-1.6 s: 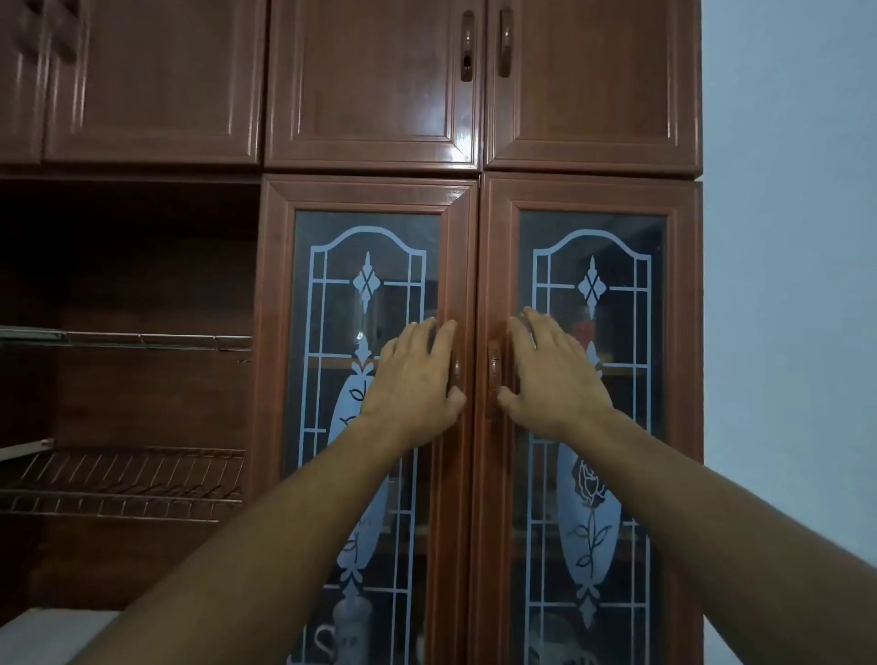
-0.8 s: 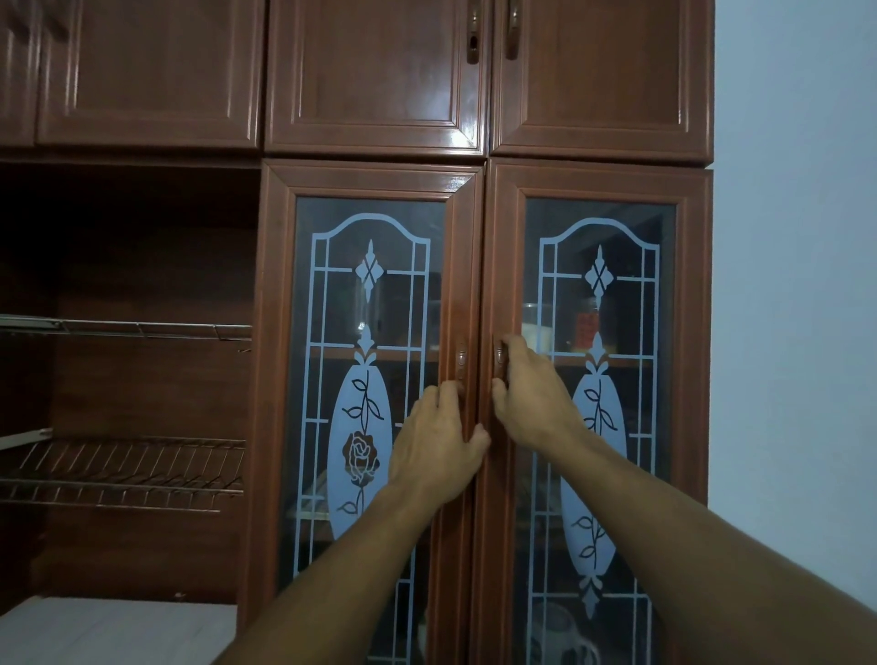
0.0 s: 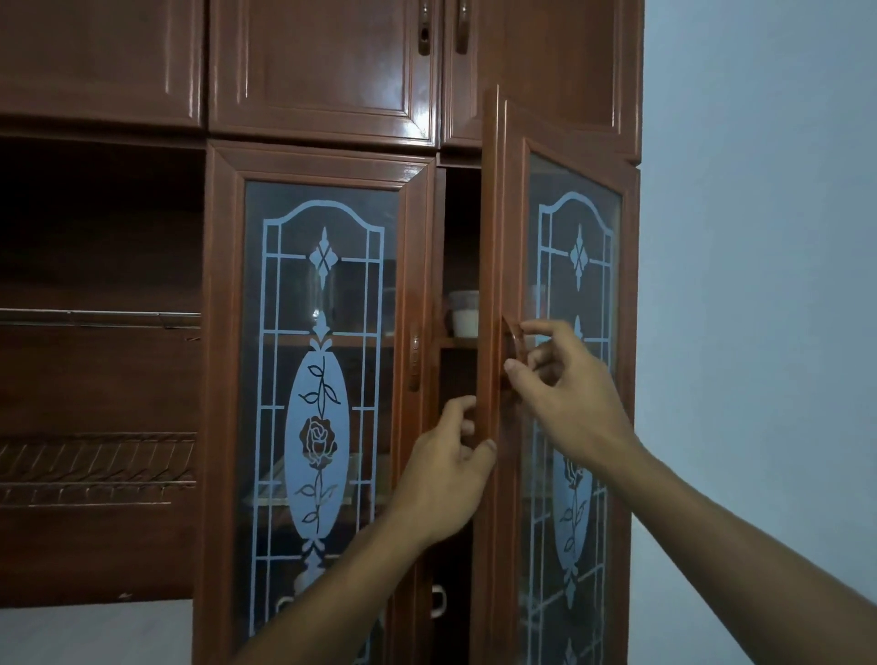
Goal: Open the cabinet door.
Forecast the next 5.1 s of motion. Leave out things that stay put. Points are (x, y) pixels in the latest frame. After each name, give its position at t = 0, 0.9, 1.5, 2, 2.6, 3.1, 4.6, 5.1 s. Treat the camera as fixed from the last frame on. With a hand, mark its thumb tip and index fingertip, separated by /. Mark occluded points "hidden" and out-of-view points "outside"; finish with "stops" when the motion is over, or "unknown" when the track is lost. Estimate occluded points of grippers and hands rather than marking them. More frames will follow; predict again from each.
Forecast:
wooden cabinet door with rose-patterned glass: (571, 466) (681, 462) (722, 468) (727, 462) (712, 474) stops
wooden cabinet door with rose-patterned glass: (318, 439) (318, 439) (318, 439) (318, 439) (318, 439) (318, 439) (319, 441) (308, 454)
left hand: (493, 435)/(485, 390) (773, 480)/(733, 415) outside/(815, 398) outside/(837, 403) (850, 475)/(798, 407) (547, 384)/(540, 356) (425, 360)/(418, 359) (413, 371)/(405, 369)
right hand: (508, 358)/(515, 325) (741, 330)/(771, 319) outside outside (841, 343)/(863, 315) (601, 372)/(608, 350) (424, 397)/(427, 396) (415, 409)/(411, 406)

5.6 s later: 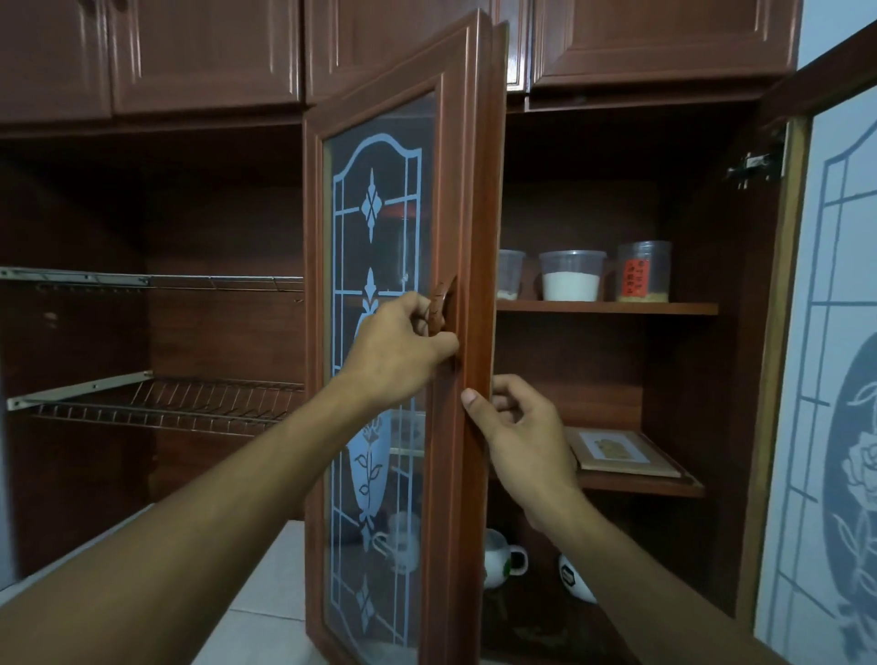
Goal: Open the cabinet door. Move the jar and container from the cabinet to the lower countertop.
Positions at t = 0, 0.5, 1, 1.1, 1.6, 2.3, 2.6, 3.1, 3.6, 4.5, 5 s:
wooden cabinet door with rose-patterned glass: (374, 436) (336, 443) (278, 433) (263, 426) (236, 415) (225, 414) stops
left hand: (452, 339)/(443, 330) (365, 342)/(365, 331) (241, 340)/(254, 328) (220, 343)/(235, 328) (111, 336)/(148, 330) (60, 334)/(107, 322) (53, 332)/(99, 326) (21, 352)/(75, 319) (129, 377)/(100, 309) (369, 346)/(376, 272) (423, 324)/(410, 261)
right hand: (465, 387)/(460, 389) (400, 421)/(384, 400) (263, 442)/(272, 409) (233, 444)/(249, 404) (94, 438)/(140, 396) (21, 424)/(81, 390) (11, 423)/(76, 386) (56, 426)/(103, 384) (202, 403)/(225, 351) (431, 363)/(448, 281) (462, 334)/(483, 260)

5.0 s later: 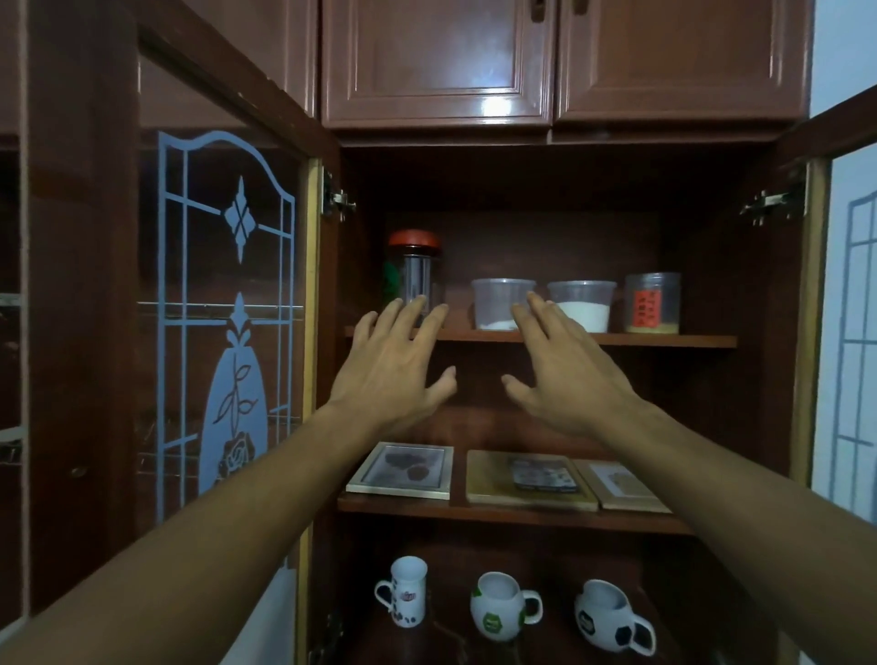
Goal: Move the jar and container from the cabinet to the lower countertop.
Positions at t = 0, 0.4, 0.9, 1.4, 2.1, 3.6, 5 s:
left hand: (455, 361)/(439, 294) (465, 341)/(449, 283) (447, 299)/(433, 253) (443, 266)/(428, 228) (440, 236)/(407, 222) (436, 231)/(380, 225) (433, 213)/(383, 207)
right hand: (496, 372)/(516, 293) (502, 351)/(520, 282) (484, 315)/(501, 262) (485, 297)/(504, 259) (484, 292)/(518, 274) (478, 294)/(522, 283) (483, 272)/(531, 265)

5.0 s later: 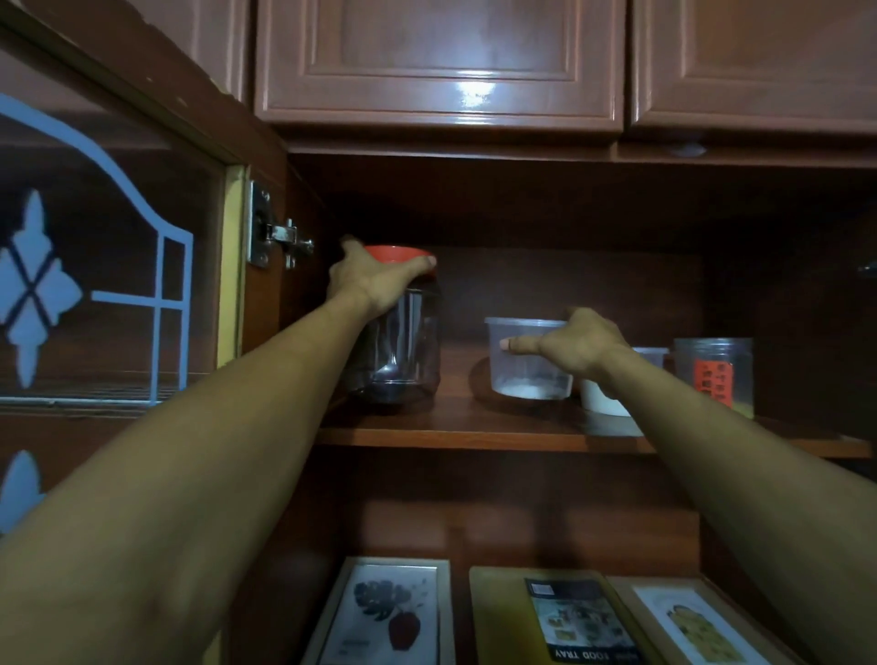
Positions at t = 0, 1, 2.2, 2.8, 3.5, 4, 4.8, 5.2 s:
clear jar with red lid: (395, 326) (416, 358) outside hidden hidden hidden hidden hidden
nearly empty clear plastic container: (529, 358) (626, 417) hidden hidden hidden hidden hidden hidden
left hand: (428, 253)/(356, 241) (470, 240)/(362, 225) outside/(212, 619) unknown
right hand: (502, 339)/(562, 324) (572, 382)/(635, 348) outside unknown

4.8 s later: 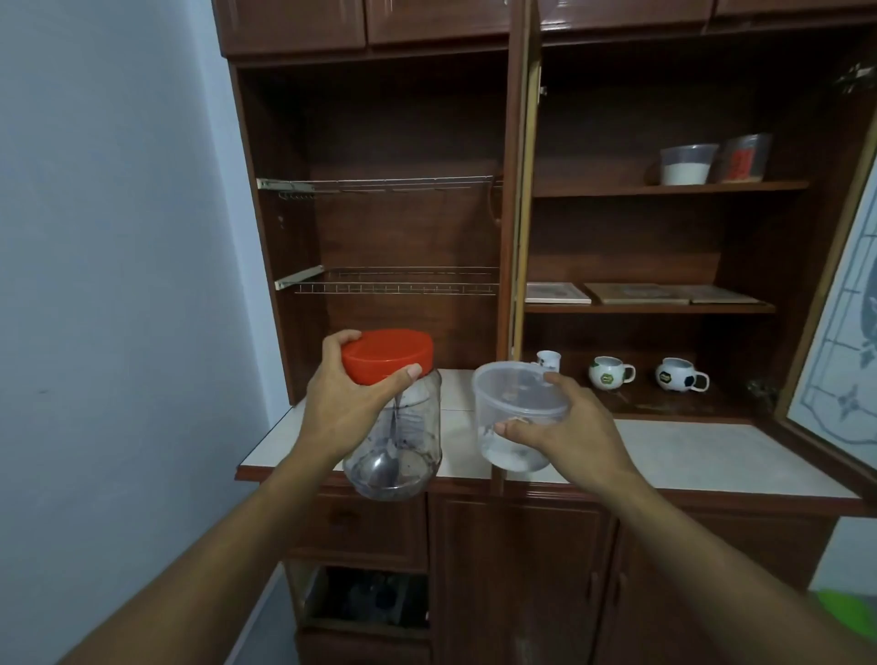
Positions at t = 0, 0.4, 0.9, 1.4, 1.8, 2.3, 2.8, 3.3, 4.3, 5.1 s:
clear jar with red lid: (392, 415) (343, 411) (320, 398) (289, 372) (303, 361) (311, 350) (320, 349) (335, 350) (346, 354) (347, 353)
nearly empty clear plastic container: (519, 415) (460, 414) (427, 400) (389, 381) (390, 372) (389, 364) (387, 362) (394, 362) (401, 366) (404, 369)
left hand: (416, 367)/(360, 326) (361, 367)/(314, 329) (334, 356)/(294, 326) (297, 340)/(274, 313) (312, 333)/(288, 310) (318, 325)/(297, 305) (325, 325)/(307, 310) (341, 329)/(322, 316) (354, 339)/(335, 326) (355, 344)/(336, 327)
right hand: (498, 427)/(536, 372) (434, 426)/(474, 378) (400, 409)/(450, 362) (362, 384)/(414, 350) (368, 375)/(412, 345) (368, 366)/(405, 343) (370, 363)/(401, 343) (377, 363)/(406, 346) (381, 368)/(411, 354) (387, 370)/(415, 357)

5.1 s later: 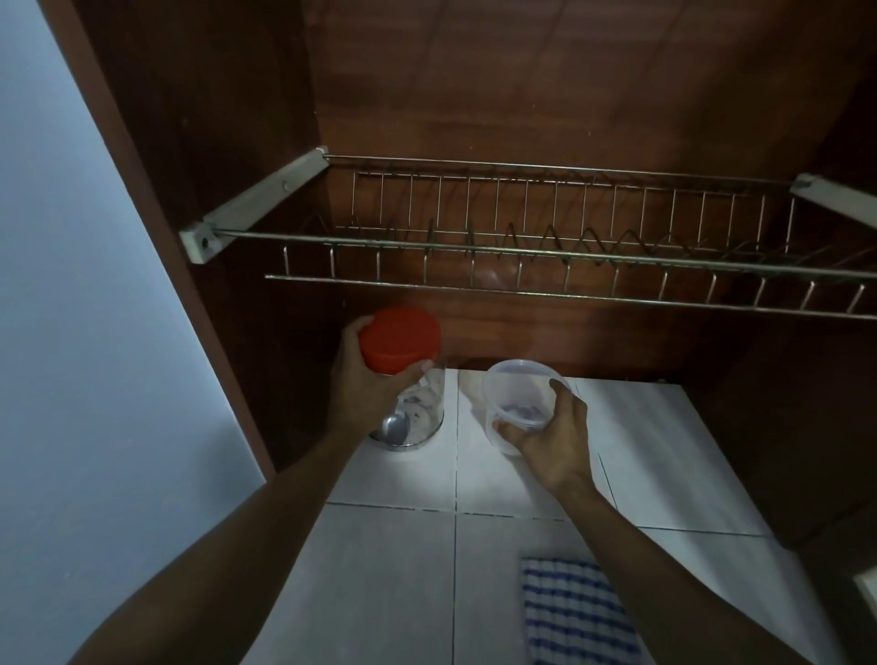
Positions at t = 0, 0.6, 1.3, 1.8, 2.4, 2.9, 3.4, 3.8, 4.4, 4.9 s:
left hand: (426, 365)/(373, 315) (424, 370)/(369, 317) (421, 373)/(363, 311) (398, 371)/(357, 323) (471, 459)/(450, 378) (517, 556)/(501, 448) (581, 664)/(553, 526) outside outside unknown
right hand: (495, 417)/(547, 378) (490, 422)/(547, 382) (502, 415)/(561, 381) (529, 416)/(590, 381) (522, 487)/(554, 398) (546, 578)/(581, 465) outside/(644, 562) outside outside unknown

